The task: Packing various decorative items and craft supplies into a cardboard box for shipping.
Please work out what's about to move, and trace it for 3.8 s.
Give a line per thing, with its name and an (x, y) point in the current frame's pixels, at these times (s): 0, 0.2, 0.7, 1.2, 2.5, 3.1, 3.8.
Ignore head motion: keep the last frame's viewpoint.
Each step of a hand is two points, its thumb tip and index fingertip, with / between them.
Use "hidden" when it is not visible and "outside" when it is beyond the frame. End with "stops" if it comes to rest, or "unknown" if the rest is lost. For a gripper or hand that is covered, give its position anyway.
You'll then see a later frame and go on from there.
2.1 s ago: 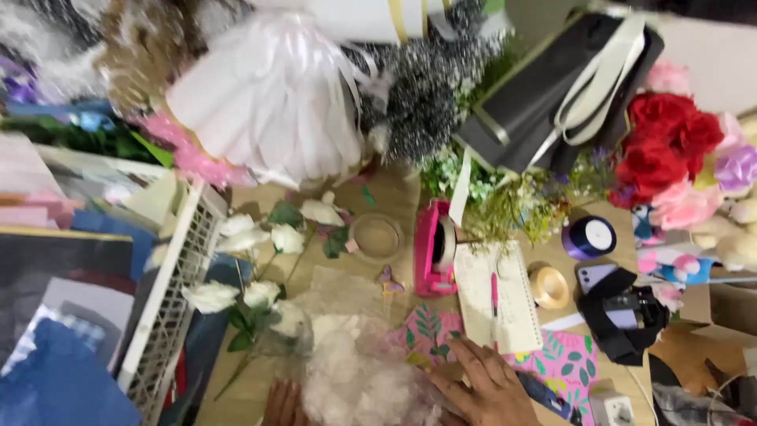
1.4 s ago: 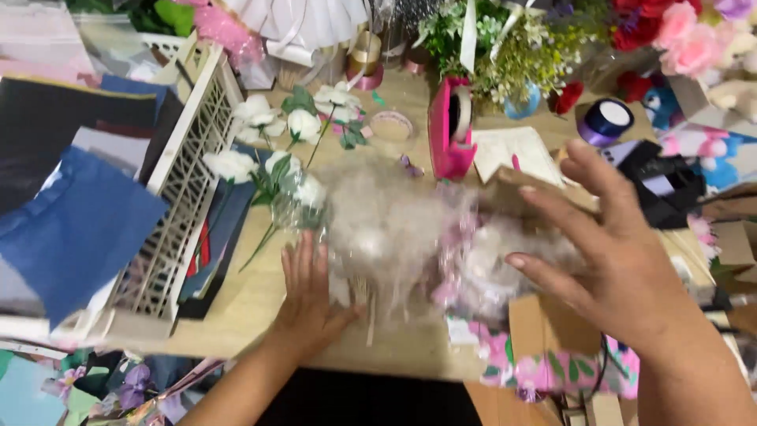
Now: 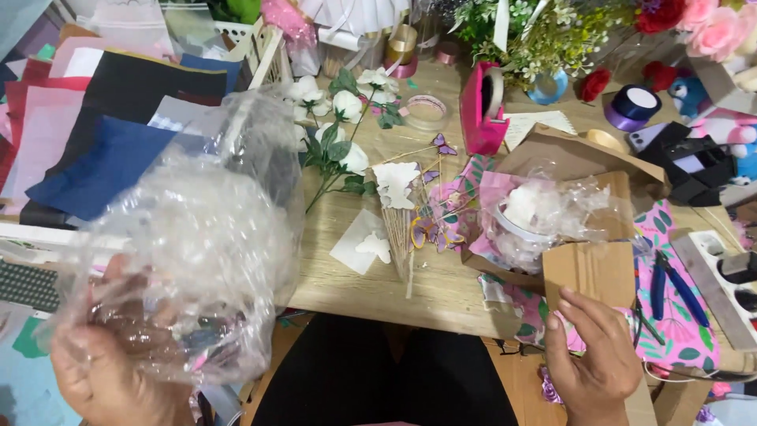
clear plastic bag with white stuffing: (189, 248) (191, 243) (346, 214) (362, 206) (365, 217) stops
left hand: (87, 329)/(89, 286) (95, 330)/(102, 292) (292, 263)/(304, 237) (381, 275)/(372, 239) (554, 250)/(488, 192) (526, 261)/(507, 209) (519, 229)/(475, 190)
right hand: (553, 315)/(561, 306) (614, 320)/(638, 310) (620, 312)/(681, 282) (619, 292)/(660, 272) (568, 281)/(689, 249) (528, 284)/(615, 233) (496, 280)/(554, 233)

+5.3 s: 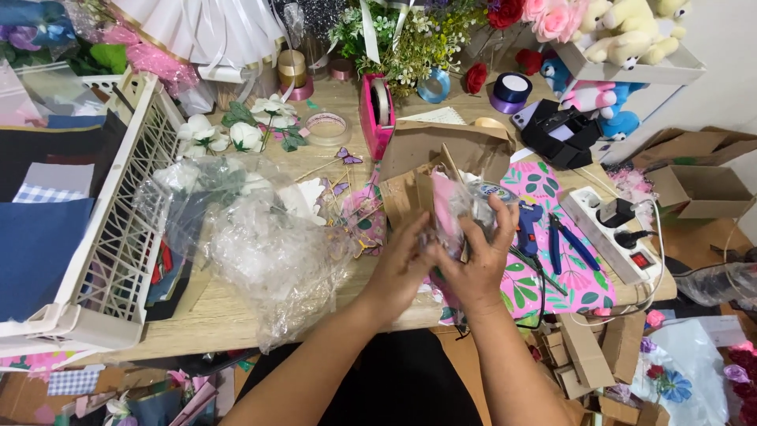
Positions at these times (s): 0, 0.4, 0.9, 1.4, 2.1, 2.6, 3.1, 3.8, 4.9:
clear plastic bag with white stuffing: (260, 243) (260, 243) (260, 229) (303, 217) (321, 206) (317, 209) (298, 212) (312, 214) (272, 223)
bundle of cardboard, pink paper and plastic cup: (455, 213) (464, 208) (475, 194) (484, 186) (507, 163) (445, 189) (404, 230) (434, 212) (444, 185)
left hand: (438, 249)/(428, 214) (331, 329)/(316, 310) (270, 260)/(267, 235) (297, 148)/(290, 148) (330, 131)/(306, 152) (354, 118)/(357, 128) (352, 117)/(350, 128) (339, 129)/(340, 121) (317, 152)/(322, 137)
right hand: (432, 240)/(458, 223) (452, 230)/(473, 220) (470, 213)/(492, 204) (475, 219)/(516, 187) (499, 217)/(570, 149) (441, 229)/(478, 189) (413, 268)/(441, 245) (441, 231)/(461, 203) (437, 210)/(464, 194)

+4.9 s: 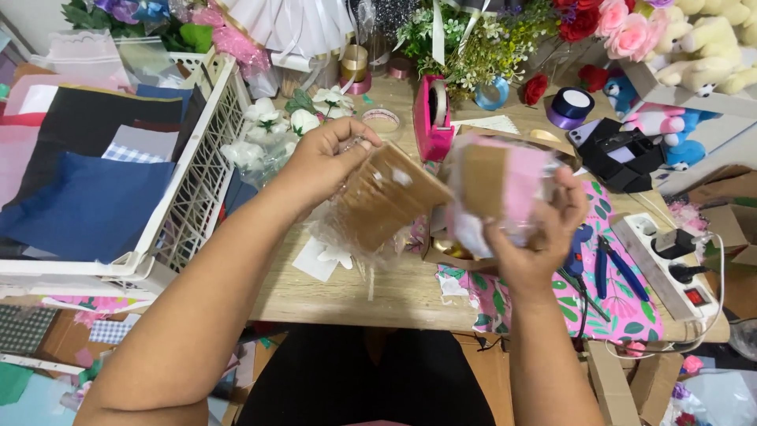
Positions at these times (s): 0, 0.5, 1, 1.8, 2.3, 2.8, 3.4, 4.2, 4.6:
clear plastic bag with white stuffing: (325, 207) (300, 145) (384, 121) (384, 116) (374, 122) (390, 154) (387, 144) (376, 159) (367, 159)
bundle of cardboard, pink paper and plastic cup: (499, 192) (426, 250) (407, 252) (395, 253) (390, 257) (427, 233) (440, 202) (439, 170) (422, 176)
left hand: (379, 144)/(385, 131) (403, 144)/(405, 142) (453, 172)/(457, 162) (439, 213)/(449, 208) (449, 231)/(456, 225) (341, 128)/(357, 124) (384, 236)/(377, 220) (373, 234)/(376, 216) (369, 242)/(368, 202)
right hand: (488, 216)/(519, 203) (413, 291)/(445, 283) (403, 299)/(425, 272) (409, 267)/(425, 244) (398, 264)/(406, 233) (432, 239)/(446, 214) (440, 216)/(460, 204) (434, 186)/(474, 174) (422, 186)/(454, 165)

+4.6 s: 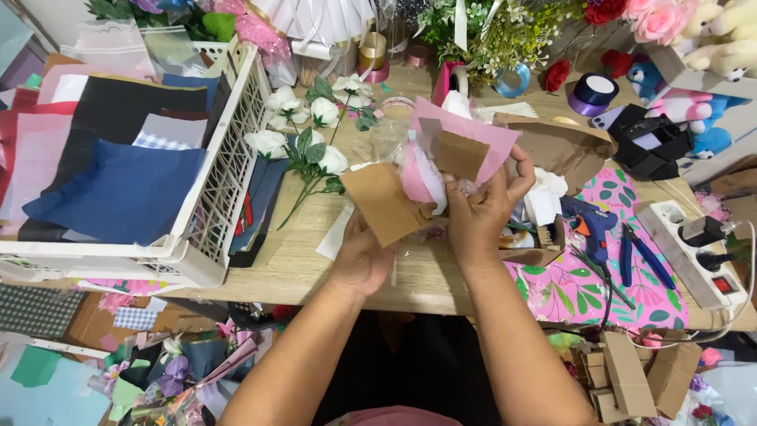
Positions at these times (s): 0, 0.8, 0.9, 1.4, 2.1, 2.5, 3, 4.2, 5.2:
clear plastic bag with white stuffing: (393, 142) (420, 168) (419, 168) (413, 172) (426, 178) (428, 176) (411, 181) (391, 173) (361, 173)
bundle of cardboard, pink paper and plastic cup: (447, 160) (426, 173) (421, 174) (413, 181) (426, 199) (434, 190) (426, 181) (381, 197) (351, 178)
left hand: (394, 225)/(392, 186) (393, 199)/(372, 186) (382, 193)/(369, 181) (368, 201)/(368, 192) (381, 215)/(373, 190) (395, 249)/(411, 235) (416, 274)/(439, 271) (381, 232)/(386, 214) (393, 257)/(413, 238)
right hand: (445, 170)/(479, 148) (431, 183)/(447, 179) (427, 186)/(445, 183) (430, 186)/(439, 189) (399, 252)/(433, 180) (411, 240)/(411, 235) (395, 207)/(404, 176) (391, 253)/(390, 245) (357, 220)/(370, 170)

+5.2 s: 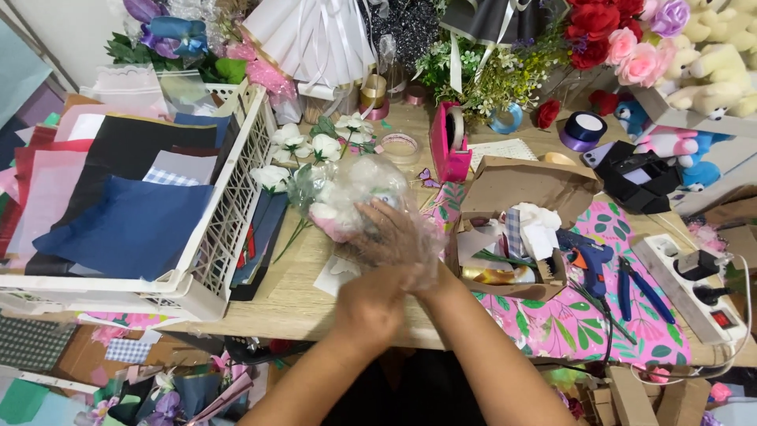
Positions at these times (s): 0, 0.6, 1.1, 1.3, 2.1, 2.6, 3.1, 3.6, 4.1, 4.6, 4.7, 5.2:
clear plastic bag with white stuffing: (367, 207) (396, 221) (396, 228) (386, 222) stops
bundle of cardboard, pink paper and plastic cup: (358, 213) (394, 235) (418, 206) (393, 202) (410, 230) stops
brown cardboard box with hinged lid: (518, 225) (518, 225) (518, 225) (518, 225) (518, 225) (518, 225) (518, 225) (518, 225) (518, 225) (532, 220) (534, 216) (504, 214)
handful of white and checked paper scraps: (528, 232) (528, 232) (528, 232) (528, 232) (528, 232) (488, 234) (486, 238) (490, 240) (494, 233) (508, 225) (515, 221) (488, 225)
left hand: (398, 290)/(418, 271) (385, 277)/(395, 267) (430, 332)/(440, 316) (426, 326)/(437, 302) (368, 268)/(381, 246) (382, 280)/(385, 253) (380, 295)/(398, 270) (394, 306)/(420, 286) (396, 302)/(415, 282) (396, 311)/(423, 289) (396, 313)/(429, 291) (461, 317)/(484, 288)
right hand: (362, 252)/(375, 204) (388, 292)/(386, 289) (367, 225)/(364, 212) (368, 226)/(353, 210) (492, 270)/(542, 204) (464, 256)/(481, 216) (471, 255)/(482, 220) (483, 273)/(478, 221) (492, 259)/(493, 236) (495, 250)/(498, 220) (497, 245)/(500, 216) (475, 246)/(479, 209)

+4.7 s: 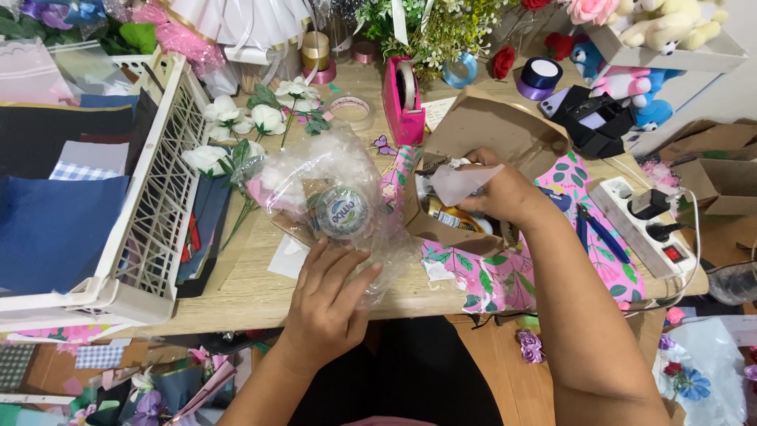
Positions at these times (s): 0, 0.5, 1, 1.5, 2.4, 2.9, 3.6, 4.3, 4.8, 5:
bundle of cardboard, pink paper and plastic cup: (324, 209) (324, 209) (324, 209) (324, 209) (324, 209) (324, 209) (324, 209) (332, 224) (319, 232) (321, 240)
brown cardboard box with hinged lid: (483, 175) (453, 175) (453, 176) (456, 190) (456, 209) (457, 232) (452, 228) (524, 207) (485, 323) (435, 372)
handful of white and checked paper scraps: (461, 182) (428, 191) (441, 206) (441, 206) (441, 206) hidden hidden hidden hidden hidden
left hand: (346, 293)/(376, 266) (416, 287)/(436, 256) (407, 265)/(421, 232) (421, 278)/(428, 259) (418, 274)/(430, 238) (408, 259)/(413, 248) (404, 250)/(417, 240) (377, 302)/(369, 269) (347, 277)/(355, 258) (366, 282)/(363, 275)
right hand: (455, 208)/(456, 178) (432, 212)/(433, 173) (475, 231)/(490, 215) (513, 220)/(508, 208) (502, 205)/(507, 172) (475, 298)/(484, 245) (478, 250)/(507, 221) (564, 244)/(563, 216) (554, 325)/(525, 303) (496, 355)/(472, 314)

